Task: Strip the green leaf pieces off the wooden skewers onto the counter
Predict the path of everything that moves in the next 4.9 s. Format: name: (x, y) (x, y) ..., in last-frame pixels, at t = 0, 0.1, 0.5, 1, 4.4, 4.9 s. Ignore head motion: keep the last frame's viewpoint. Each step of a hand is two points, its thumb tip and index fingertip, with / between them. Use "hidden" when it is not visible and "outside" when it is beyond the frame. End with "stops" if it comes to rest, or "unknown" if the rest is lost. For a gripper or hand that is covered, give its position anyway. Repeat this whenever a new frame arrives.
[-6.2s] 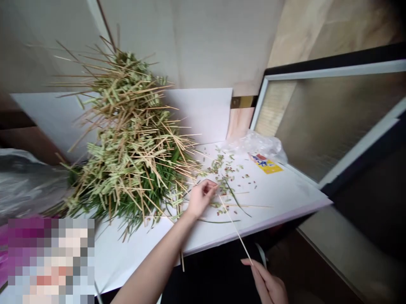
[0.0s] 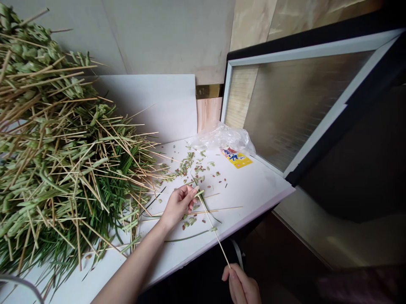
short green vegetable piece: (199, 193) (201, 192) (203, 191) (219, 211) hidden hidden
left hand: (200, 189)/(194, 198) (203, 191)/(199, 194) (204, 193)/(200, 194) (215, 211)/(214, 217) (190, 199)/(188, 203) (193, 201)/(189, 205)

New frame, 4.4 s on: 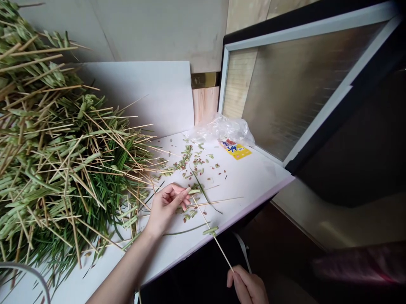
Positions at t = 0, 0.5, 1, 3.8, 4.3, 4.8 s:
left hand: (190, 192)/(187, 196) (193, 194)/(189, 198) (193, 193)/(188, 198) (187, 151)/(185, 149) (191, 186)/(190, 187) (190, 194)/(189, 194)

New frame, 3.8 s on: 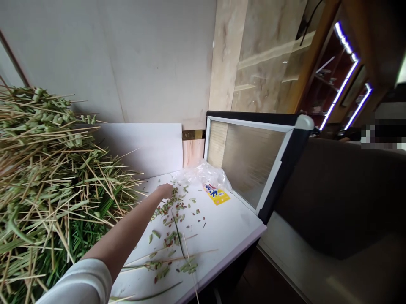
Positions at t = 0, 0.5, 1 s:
left hand: (174, 196)/(173, 193) (170, 239)/(169, 240) (168, 248)/(168, 247)

